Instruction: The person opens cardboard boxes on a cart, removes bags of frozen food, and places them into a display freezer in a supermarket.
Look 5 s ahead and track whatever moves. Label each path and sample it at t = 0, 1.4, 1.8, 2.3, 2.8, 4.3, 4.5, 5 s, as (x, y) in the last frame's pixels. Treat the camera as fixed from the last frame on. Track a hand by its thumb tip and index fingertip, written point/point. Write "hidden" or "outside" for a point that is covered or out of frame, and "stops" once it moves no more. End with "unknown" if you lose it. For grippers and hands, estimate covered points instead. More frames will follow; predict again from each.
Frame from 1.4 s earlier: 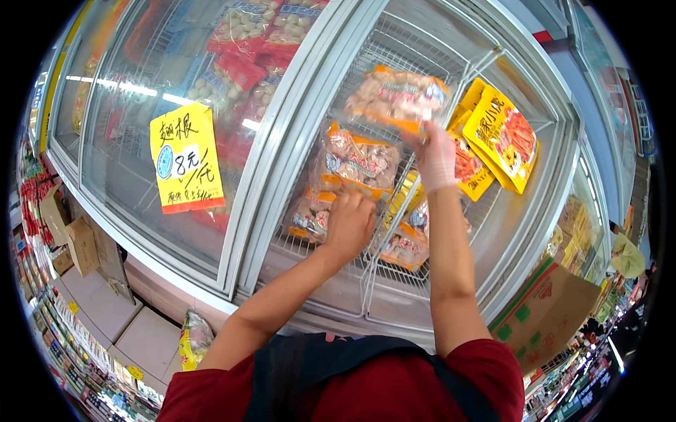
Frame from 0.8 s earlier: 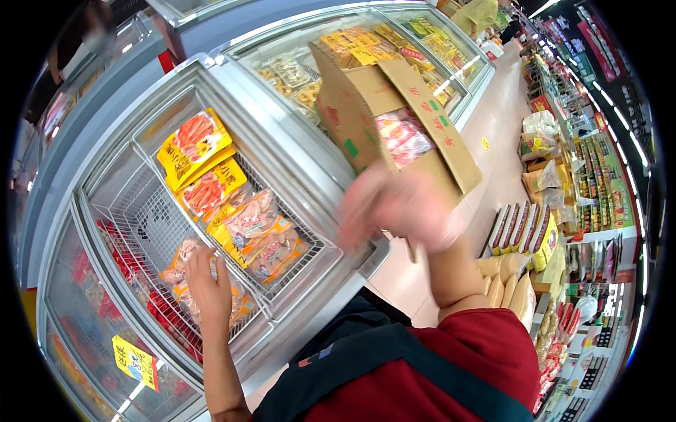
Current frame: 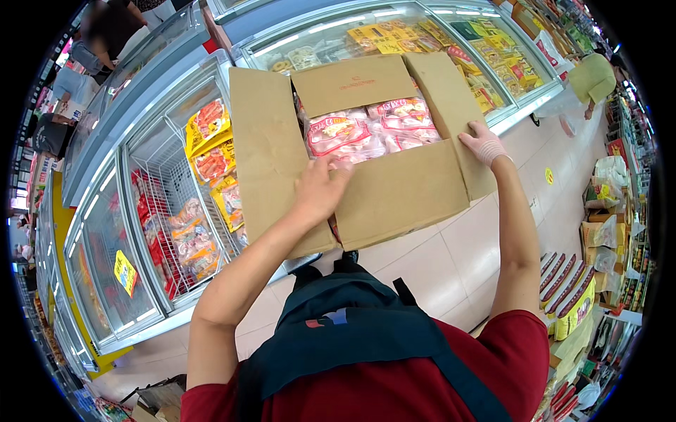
large cardboard box with green print: (364, 148) (389, 143) (389, 143) (389, 143) (389, 143) (356, 160) (360, 149) (360, 149)
pink bag of frozen chicken: (340, 135) (332, 187) (188, 230) (167, 186) (120, 183) hidden hidden hidden
pink bag of frozen chicken: (402, 123) hidden (408, 118) (369, 128) (225, 138) (176, 171) stops
pink bag of frozen chicken: hidden hidden (329, 143) (329, 143) (329, 143) (329, 143) (343, 145) (392, 120)
pink bag of frozen chicken: hidden hidden (415, 177) (415, 177) (415, 177) (415, 177) (429, 175) (420, 180)
left hand: (356, 173)/(343, 168) (334, 196)/(329, 169) (172, 236)/(179, 224) (170, 189)/(175, 189) (159, 189)/(166, 163) (311, 196)/(310, 186) (347, 168)/(346, 159) (397, 108)/(378, 105)
right hand: (461, 132)/(472, 124) (399, 180)/(381, 161) (362, 126)/(380, 126) (376, 119)/(373, 125) (216, 138)/(236, 114) (396, 243)/(410, 247) (407, 199)/(426, 197) (410, 172)/(437, 168)

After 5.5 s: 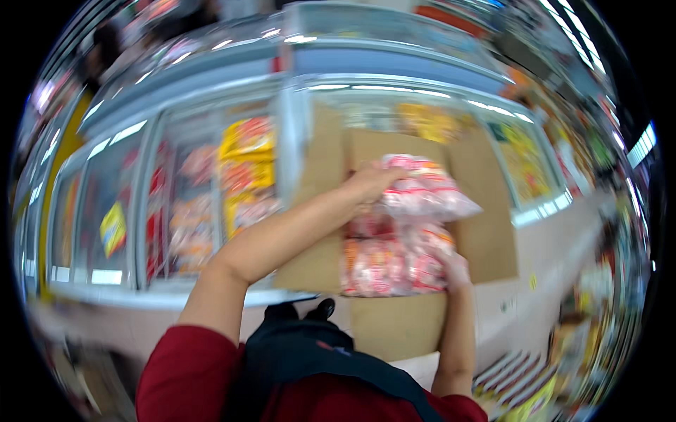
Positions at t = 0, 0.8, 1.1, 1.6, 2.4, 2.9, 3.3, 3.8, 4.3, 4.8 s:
pink bag of frozen chicken: (425, 190) (202, 185) (202, 185) (202, 185) (202, 185) (202, 185) (202, 185) hidden hidden hidden
pink bag of frozen chicken: (429, 256) (257, 145) (202, 166) (204, 150) (203, 152) (203, 152) (203, 152) (203, 152) (203, 152) hidden
pink bag of frozen chicken: (367, 175) (367, 175) (367, 175) (367, 175) (367, 175) (382, 168) (386, 184) (201, 156) (202, 182) (204, 179)
pink bag of frozen chicken: hidden hidden hidden hidden (408, 188) (429, 174) (420, 188) (420, 191) (413, 102) (202, 143)
left hand: (411, 173)/(411, 175) (213, 184)/(219, 186) (196, 174)/(199, 167) (205, 131)/(210, 133) (359, 196)/(357, 190) (369, 173)/(377, 143) (374, 180)/(383, 169) (193, 162)/(195, 162) (203, 182)/(206, 189) (206, 214)/(209, 215)
right hand: (439, 248)/(438, 247) (264, 139)/(283, 118) (190, 155)/(201, 139) (422, 153)/(426, 157) (394, 159)/(400, 145) (396, 178)/(400, 163) (414, 194)/(419, 173) (422, 197)/(419, 166) (387, 133)/(390, 95) (191, 115)/(203, 93)

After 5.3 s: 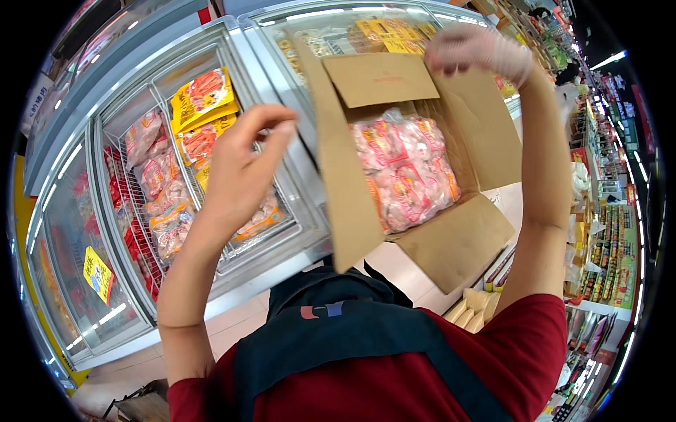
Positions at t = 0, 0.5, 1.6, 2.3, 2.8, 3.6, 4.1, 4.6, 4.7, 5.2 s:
pink bag of frozen chicken: (378, 142) (392, 147) (141, 167) (161, 175) (161, 175) hidden hidden hidden hidden hidden
pink bag of frozen chicken: (420, 137) (428, 144) (423, 130) (408, 132) (479, 117) (188, 101) (151, 161) stops
pink bag of frozen chicken: (401, 196) (401, 196) (401, 196) (400, 201) (407, 199) (146, 191) (166, 192) stops
pink bag of frozen chicken: hidden hidden hidden (432, 187) (432, 187) (432, 187) (432, 187) (433, 196) (430, 187) (490, 100)
left hand: (289, 133)/(291, 125) (380, 158)/(368, 133) (134, 170)/(137, 171) (396, 186)/(386, 171) (408, 190)/(405, 173) (147, 195)/(152, 196) (156, 218)/(154, 213) (123, 282)/(119, 283) (116, 289)/(109, 292) (108, 283)/(105, 286)
right hand: (434, 63)/(435, 67) (430, 152)/(407, 119) (435, 141)/(443, 133) (423, 137)/(424, 137) (512, 120)/(500, 108) (155, 99)/(167, 91) (397, 42)/(400, 52) (410, 187)/(406, 169) (416, 182)/(416, 168) (508, 108)/(511, 93)

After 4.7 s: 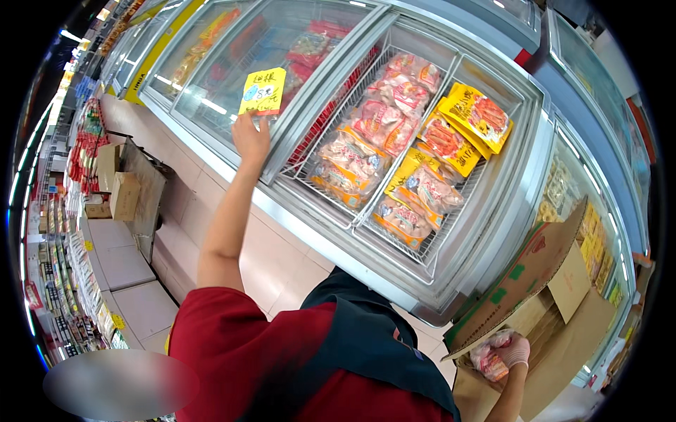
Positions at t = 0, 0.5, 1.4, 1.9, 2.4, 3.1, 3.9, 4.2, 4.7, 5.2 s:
large cardboard box with green print: (528, 311) (528, 311) (528, 311) (528, 311) (528, 311) (530, 324) (528, 332) (530, 325) (519, 323) (525, 302)
pink bag of frozen chicken: (493, 356) (582, 367) (467, 147) (408, 73) (408, 73) (407, 76) (394, 62) (394, 62) (394, 62) hidden
yellow paper price sign: (263, 92) (271, 86) (358, 165) (361, 171) stops
sliding glass freezer lid: (269, 79) (269, 79) (269, 79) (267, 70) (280, 72) (280, 69) (280, 69) (277, 68) (384, 114) (427, 158)
left hand: (266, 118)/(257, 111) (264, 104)/(258, 101) (350, 178)/(357, 165) (311, 123)/(303, 110) (324, 131)/(310, 116) (423, 101)/(419, 74) (366, 105)/(356, 82) (332, 127)/(318, 112) (431, 192)/(416, 170) (498, 236)/(485, 226)
right hand: (498, 346)/(508, 339) (581, 384)/(591, 378) (468, 128)/(472, 134) (528, 146)/(518, 149) (557, 395)/(560, 382) (534, 398)/(533, 393) (542, 402)/(542, 397) (541, 405)/(542, 398) outside (534, 402)/(533, 385)

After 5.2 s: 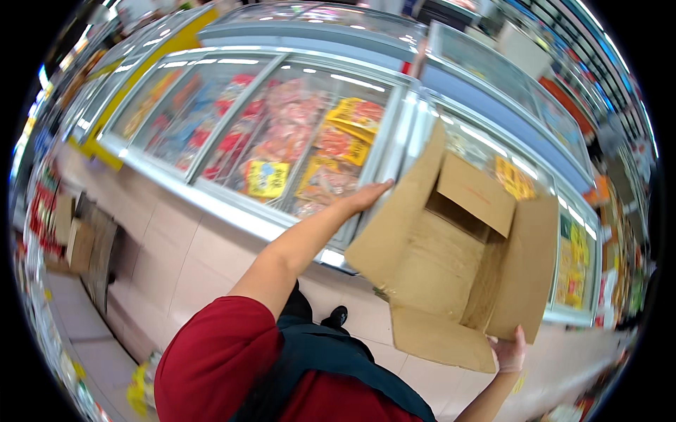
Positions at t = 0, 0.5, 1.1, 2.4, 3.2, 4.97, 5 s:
large cardboard box with green print: (459, 253) (452, 229) (473, 261) hidden hidden (63, 239) (63, 239)
sliding glass freezer lid: (312, 142) (281, 150) (281, 150) (281, 150) hidden hidden hidden
left hand: (388, 185)/(381, 190) (243, 270)/(248, 271) (173, 338)/(178, 340) (182, 348)/(187, 353) unknown
right hand: (520, 325)/(510, 315) (435, 317)/(428, 310) (385, 264)/(396, 258) (353, 193)/(389, 199) (70, 233)/(83, 220) (85, 232)/(89, 225) (85, 232)/(89, 226)

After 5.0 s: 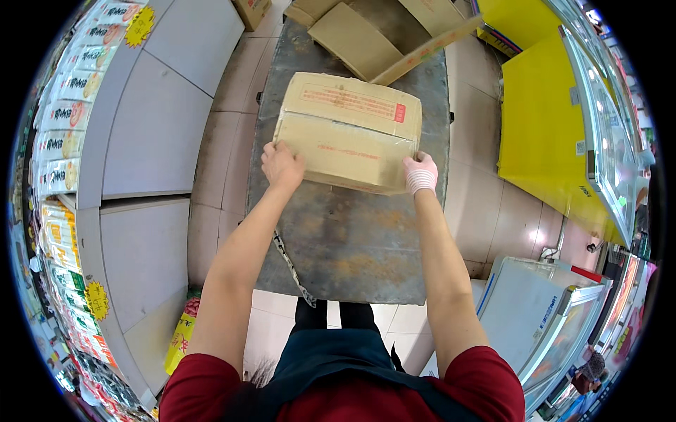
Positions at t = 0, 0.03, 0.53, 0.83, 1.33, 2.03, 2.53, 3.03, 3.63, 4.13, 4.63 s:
small cardboard box with red print: (348, 132) (347, 132) (347, 139) (368, 196) (370, 260) (362, 274) (371, 263) (394, 252) (403, 263) stops
strip of packing tape: (348, 126) (348, 126) (348, 126) (348, 126) (348, 126) (361, 270) (362, 271) (309, 223) (219, 157) (385, 159) (385, 159)
left hand: (299, 157)/(280, 143) (300, 157)/(279, 142) (298, 168)/(276, 149) (316, 222)/(291, 202) (368, 283)/(361, 252) (375, 291)/(374, 279) (389, 288)/(386, 285) (250, 201)/(248, 203) (261, 186)/(258, 173) (399, 294)/(395, 289) (355, 264)/(344, 232)
right hand: (404, 158)/(418, 155) (404, 157)/(416, 156) (391, 175)/(397, 185) (412, 240)/(410, 247) (378, 304)/(393, 309) (392, 214)/(412, 197) (416, 212)/(425, 200) (457, 257)/(456, 253) (431, 322)/(431, 323) (419, 292)/(446, 270) (481, 278)/(492, 272)

